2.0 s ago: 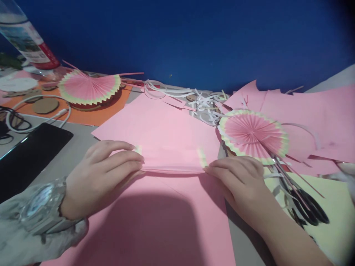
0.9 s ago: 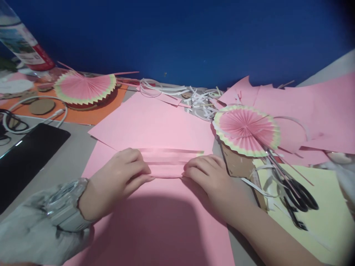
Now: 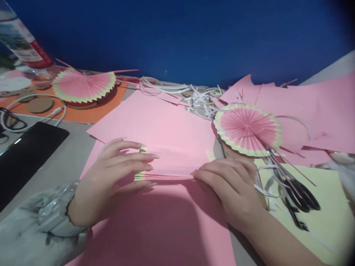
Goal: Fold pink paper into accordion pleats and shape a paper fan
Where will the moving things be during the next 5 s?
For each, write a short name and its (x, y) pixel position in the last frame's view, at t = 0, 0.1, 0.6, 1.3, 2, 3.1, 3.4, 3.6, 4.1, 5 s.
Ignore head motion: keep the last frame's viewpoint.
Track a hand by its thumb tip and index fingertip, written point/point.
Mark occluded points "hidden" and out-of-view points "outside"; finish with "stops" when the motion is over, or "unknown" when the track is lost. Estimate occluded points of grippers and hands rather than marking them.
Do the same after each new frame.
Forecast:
pleated pink paper with yellow edges: (175, 166) (175, 166) (171, 171) (175, 178) (174, 179) (169, 175) (168, 172) (168, 172) (171, 169) (173, 164)
left hand: (150, 179)/(152, 169) (147, 176)/(149, 171) (148, 180)/(156, 182) (153, 182)/(167, 185) (158, 189)/(176, 193) (144, 179)/(161, 179) (144, 178)/(160, 178) (146, 175)/(160, 175) (140, 169)/(154, 171) (134, 168)/(150, 167)
right hand: (203, 176)/(197, 176) (207, 176)/(198, 176) (192, 180)/(185, 176) (189, 185)/(180, 188) (181, 188)/(181, 200) (187, 183)/(196, 181) (195, 180)/(197, 182) (195, 177)/(193, 179) (201, 175)/(202, 179) (201, 172)/(201, 172)

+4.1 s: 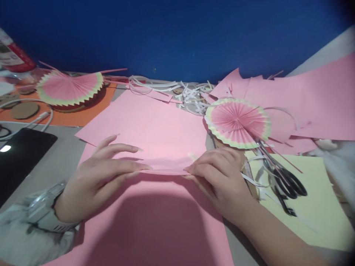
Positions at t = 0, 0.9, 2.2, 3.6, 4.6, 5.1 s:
pleated pink paper with yellow edges: (160, 167) (163, 161) (161, 157) (157, 160) (157, 153) (155, 166)
left hand: (129, 169)/(144, 170) (123, 168)/(139, 166) (128, 157)/(132, 161) (138, 170)/(132, 170) (136, 173)/(132, 158) (147, 175)/(145, 178)
right hand: (190, 171)/(192, 175) (192, 167)/(192, 167) (195, 164)/(195, 169) (188, 166)/(190, 167) (188, 167)/(187, 167) (176, 179)/(174, 177)

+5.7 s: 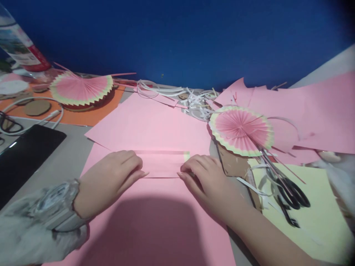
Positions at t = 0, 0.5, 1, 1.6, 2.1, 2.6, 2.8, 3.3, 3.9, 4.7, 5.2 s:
pleated pink paper with yellow edges: (159, 166) (158, 164) (161, 184) (164, 191) (166, 186) (165, 181) (165, 177) (166, 176) (167, 173) (166, 172) (165, 182)
left hand: (146, 172)/(138, 173) (144, 168)/(144, 167) (143, 179)/(145, 175) (155, 193)/(157, 191) (159, 185)/(145, 189) unknown
right hand: (183, 172)/(184, 174) (188, 177)/(181, 175) (199, 179)/(197, 184) (182, 189)/(183, 192) (185, 181)/(186, 183) (191, 172)/(193, 179) (197, 167)/(199, 176) (197, 167)/(198, 173) (197, 167)/(198, 170) (194, 167)/(194, 171) (180, 178)/(180, 181)

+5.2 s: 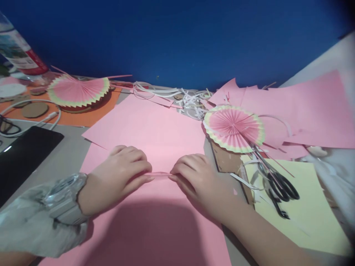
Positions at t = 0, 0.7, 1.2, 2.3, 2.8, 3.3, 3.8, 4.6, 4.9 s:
pleated pink paper with yellow edges: (161, 180) (160, 175) (163, 171) (165, 165) (163, 180) (163, 182) (163, 182) (162, 174) (163, 176)
left hand: (151, 176)/(149, 175) (137, 169)/(139, 170) (138, 172)/(139, 165) (138, 160)/(135, 162) (158, 179)/(155, 179) (163, 183)/(156, 184) (156, 178)/(150, 180) (144, 165)/(144, 169) (153, 173)/(154, 172)
right hand: (175, 175)/(175, 178) (187, 168)/(187, 172) (189, 165)/(189, 168) (192, 162)/(193, 164) (177, 178)/(176, 180) (170, 183)/(176, 185) (177, 180)/(177, 182) (183, 172)/(186, 173) (176, 174)/(175, 173)

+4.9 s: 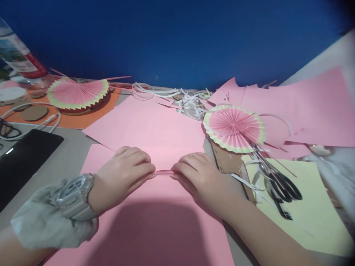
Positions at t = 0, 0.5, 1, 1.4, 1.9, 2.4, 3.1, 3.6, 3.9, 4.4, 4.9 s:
pleated pink paper with yellow edges: (163, 177) (162, 177) (162, 178) (158, 175) (156, 177) (158, 178) (156, 182) (157, 181) (156, 180) (155, 177) (155, 173)
left hand: (152, 174)/(154, 173) (139, 169)/(141, 168) (126, 174)/(138, 174) (118, 174)/(133, 168) (109, 185)/(130, 171) (121, 179)/(131, 171) (130, 172)/(131, 165) (132, 177)/(130, 167) (130, 174)/(133, 162) (131, 177)/(135, 176) (129, 182)/(136, 180)
right hand: (176, 175)/(176, 174) (190, 171)/(185, 172) (193, 174)/(188, 177) (195, 173)/(187, 175) (204, 180)/(193, 180) (206, 201)/(191, 173) (188, 172)/(195, 179) (184, 177)/(190, 179) (184, 177)/(189, 178) (201, 178)/(193, 178) (189, 178)/(185, 178)

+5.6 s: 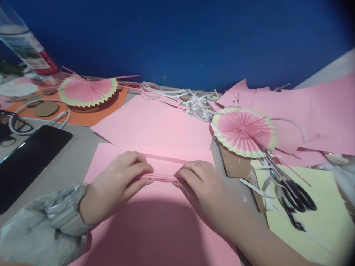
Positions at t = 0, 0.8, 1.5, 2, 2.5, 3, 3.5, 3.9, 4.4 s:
pleated pink paper with yellow edges: (163, 171) (167, 177) (164, 176) (159, 173) (161, 172) (161, 171) (161, 171) (161, 181) (163, 174)
left hand: (151, 178)/(153, 173) (164, 182)/(164, 183) (151, 183)/(146, 185) (132, 183)/(130, 182) (141, 177)/(136, 178) (135, 172)/(142, 172) (140, 180)/(148, 175) (141, 177)/(142, 180) (141, 175)/(142, 176)
right hand: (178, 182)/(179, 180) (174, 185)/(174, 185) (183, 182)/(188, 189) (186, 179)/(189, 185) (185, 174)/(187, 181) (188, 176)/(182, 177) (192, 180)/(183, 177) (194, 178)/(191, 182) (190, 175)/(189, 177)

